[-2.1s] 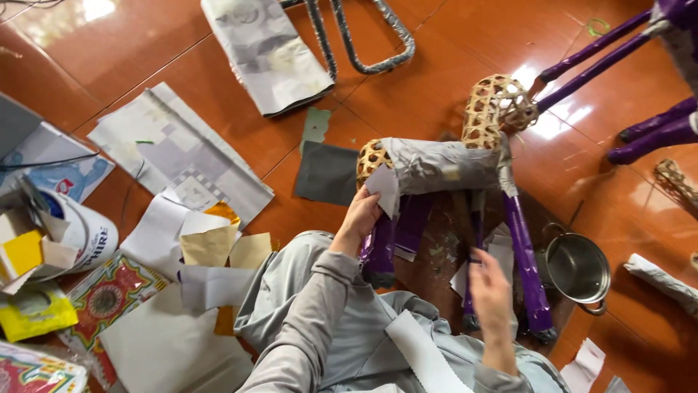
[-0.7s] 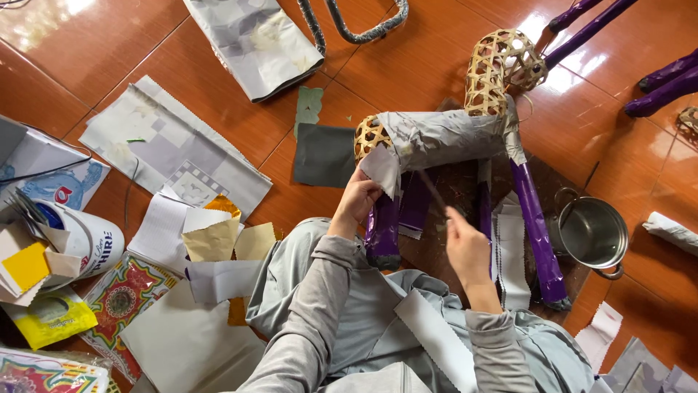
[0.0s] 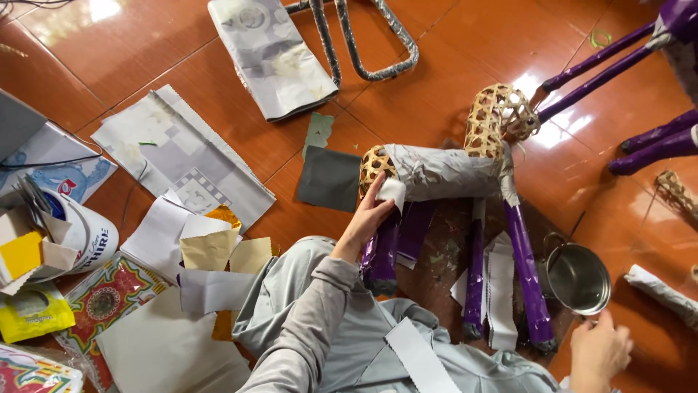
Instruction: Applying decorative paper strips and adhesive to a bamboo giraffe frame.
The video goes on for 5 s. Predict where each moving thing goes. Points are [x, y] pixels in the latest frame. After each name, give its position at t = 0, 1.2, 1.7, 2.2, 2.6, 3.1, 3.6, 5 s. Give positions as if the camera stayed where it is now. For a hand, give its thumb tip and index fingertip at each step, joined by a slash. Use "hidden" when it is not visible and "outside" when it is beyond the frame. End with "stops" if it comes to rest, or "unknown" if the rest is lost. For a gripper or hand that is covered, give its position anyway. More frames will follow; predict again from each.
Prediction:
short purple paper piece with white back: [392, 193] [411, 209] [418, 208] [401, 215] [392, 214] stops
left hand: [391, 201]/[383, 173] [372, 193]/[373, 180] [402, 216]/[400, 212] [409, 227]/[385, 204] [403, 221]/[381, 204] [403, 221]/[367, 199] [375, 206]/[379, 206] [376, 200]/[381, 198]
right hand: [587, 322]/[600, 314] [415, 215]/[417, 226] [425, 211]/[423, 211] [443, 230]/[455, 228] [394, 192]/[407, 194] [398, 191]/[388, 201] [399, 191]/[390, 197] [391, 240]/[396, 225]

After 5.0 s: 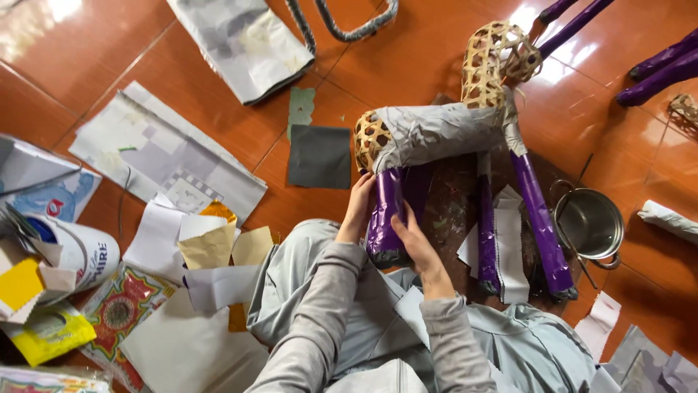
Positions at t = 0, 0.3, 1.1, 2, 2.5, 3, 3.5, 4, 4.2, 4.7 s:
bamboo giraffe frame with purple legs: [438, 133] [459, 120] [421, 84] [399, 94] [425, 167] stops
short purple paper piece with white back: [389, 188] [408, 162] hidden hidden hidden hidden hidden hidden hidden hidden
long purple paper strip with white back: hidden hidden hidden hidden [422, 339] [418, 342] [428, 336] [435, 323] [465, 344] [441, 331]
bunch of white zigzag-edged paper strips: [412, 312] [412, 312] [412, 312] [412, 312] outside outside outside [463, 382] [480, 389] [430, 370]
left hand: [373, 176]/[379, 172] [370, 192]/[351, 179] [355, 194]/[342, 149] [282, 189]/[317, 190] [410, 309]/[418, 296] [413, 341]/[433, 322] [407, 299]/[411, 297] [386, 251]/[388, 247] [454, 352]/[479, 318] [456, 324]/[457, 315]
right hand: [392, 217]/[397, 199] [412, 207]/[415, 179] [429, 227]/[430, 180] [419, 296]/[421, 285] [443, 368]/[441, 333] [433, 345]/[429, 335] [443, 356]/[449, 338] [505, 390]/[500, 385] [476, 373]/[476, 369] [464, 325]/[470, 314]

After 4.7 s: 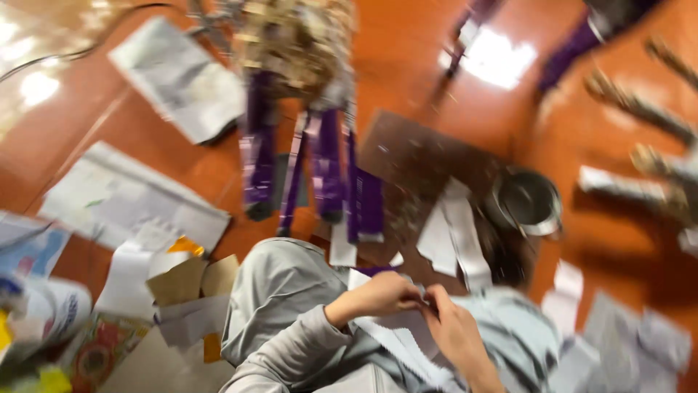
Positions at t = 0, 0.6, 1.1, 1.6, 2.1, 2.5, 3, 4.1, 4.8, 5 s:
bamboo giraffe frame with purple legs: [297, 71] [297, 71] [297, 71] [297, 71] [297, 71] [260, 66] [204, 105] [252, 68] [291, 88] [315, 97]
wooden glue brush: [522, 241] [522, 241] [522, 241] [522, 241] [522, 241] [509, 228] [510, 227] [516, 235] stops
long purple paper strip with white back: [398, 311] [412, 303] [407, 292] [407, 239] [441, 215] [393, 226] stops
left hand: [417, 306]/[417, 299] [406, 302]/[401, 297] [391, 294]/[387, 290] [390, 234]/[397, 239] [406, 259]/[408, 247] [349, 214]/[353, 219] [89, 197]/[115, 188] [175, 118]/[222, 110] [304, 194]/[295, 154] [330, 212]/[316, 162]
right hand: [423, 305]/[428, 295] [411, 291]/[421, 297] [423, 275]/[425, 281] [432, 228]/[418, 220] [471, 185]/[499, 161] [504, 253]/[521, 239] [520, 247]/[522, 235] [473, 274]/[481, 260] [437, 268]/[442, 254] [413, 270]/[417, 255]

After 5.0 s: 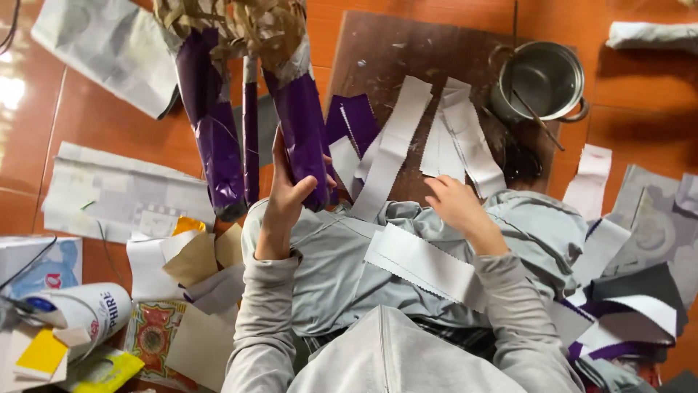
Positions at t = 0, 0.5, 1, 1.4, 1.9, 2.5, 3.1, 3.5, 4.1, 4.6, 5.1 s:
bamboo giraffe frame with purple legs: [245, 38] [204, 50] [184, 40] stops
wooden glue brush: [538, 120] [538, 120] [538, 120] [587, 102] [425, 147] [390, 173] [429, 110] [410, 139] [418, 205] [517, 113] [483, 147]
long purple paper strip with white back: [393, 145] [393, 145] [391, 145] [394, 149] [390, 146] [386, 147] [389, 146] [387, 141] [371, 148] [376, 157] [360, 160]
left hand: [315, 178]/[281, 122] [250, 195]/[276, 148] [369, 171]/[366, 164] [377, 183]/[365, 175] [374, 175]/[370, 168] [372, 192]/[374, 193] [370, 190]/[376, 187] [373, 187]/[377, 185] [357, 162]/[371, 160] [360, 175]/[370, 168] [317, 165]/[348, 152]
right hand: [428, 198]/[428, 181] [425, 200]/[424, 183] [487, 134]/[486, 133] [569, 127]/[569, 129] [447, 168]/[434, 154] [412, 203]/[412, 184] [437, 138]/[433, 129] [436, 175]/[433, 161] [454, 254]/[441, 231] [538, 148]/[538, 138] [339, 228]/[336, 218]

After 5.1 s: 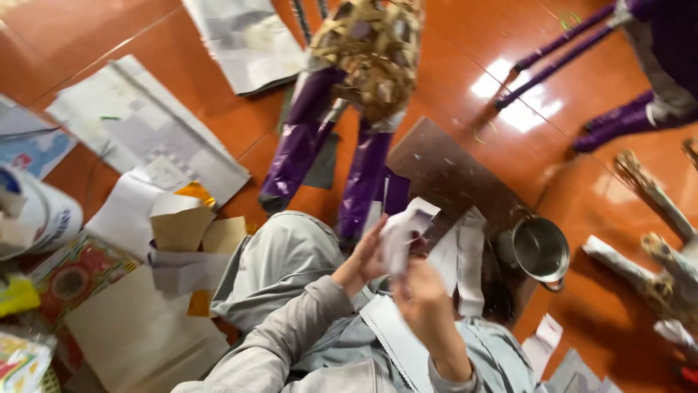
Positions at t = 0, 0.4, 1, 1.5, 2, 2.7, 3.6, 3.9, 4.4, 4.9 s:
bamboo giraffe frame with purple legs: [360, 71] [360, 71] [360, 71] [360, 71] [360, 71] [360, 71] [360, 71] [360, 71] [360, 71] [402, 58]
wooden glue brush: [534, 285] [522, 302] hidden hidden hidden hidden hidden hidden hidden hidden
long purple paper strip with white back: [401, 235] [295, 241] [365, 133] [393, 123] [395, 112] [400, 118] [389, 106] [384, 105] [350, 73] [344, 80]
left hand: [389, 220]/[416, 226] [288, 206]/[301, 201] [269, 112]/[268, 107] [319, 96]/[317, 96] [359, 99]/[357, 97] [345, 119]/[345, 115] [344, 109]/[344, 106] [351, 110]/[349, 100] [339, 103]/[345, 105] [329, 65]/[336, 71]
right hand: [396, 281]/[399, 271] [315, 325]/[315, 315] [439, 123]/[429, 120] [427, 120]/[417, 122] [424, 112]/[415, 100] [422, 119]/[415, 128] [419, 102]/[408, 108] [406, 104]/[397, 111] [348, 58]/[342, 73] [396, 117]/[436, 84]

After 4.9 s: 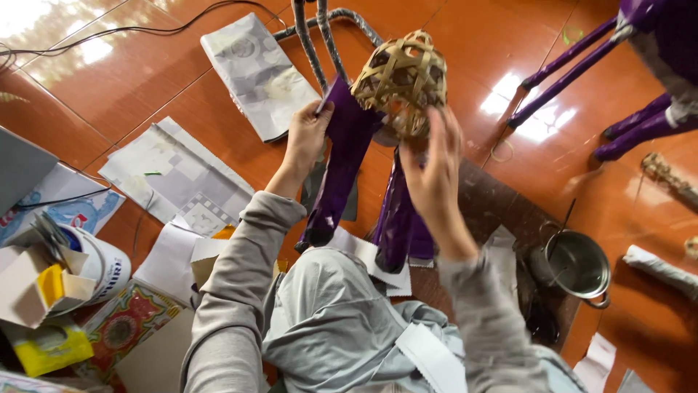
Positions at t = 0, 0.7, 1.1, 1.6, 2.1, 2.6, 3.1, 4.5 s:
bamboo giraffe frame with purple legs: [398, 90] [392, 106] [389, 104] [397, 103] [393, 105] [395, 106] [376, 129] [376, 129]
long purple paper strip with white back: [347, 115] [347, 137] [345, 137] [353, 134] [347, 140] [343, 142] [327, 148] [327, 148]
bunch of white zigzag-edged paper strips: [432, 358] [432, 358] [432, 358] [432, 358] [432, 358] [432, 358] [432, 358] outside
left hand: [331, 103]/[338, 107] [332, 109]/[338, 115] [337, 111]/[331, 107] [363, 158]/[339, 112] [357, 164]/[340, 118] [348, 154]/[341, 119] [216, 198]/[244, 175] [445, 351]/[450, 327]
right hand: [399, 144]/[433, 111] [391, 220]/[414, 177] [387, 220]/[414, 176] [391, 218]/[416, 177] [372, 186]/[391, 142] [363, 112]/[359, 85] [461, 293]/[463, 280] [411, 349]/[411, 339]

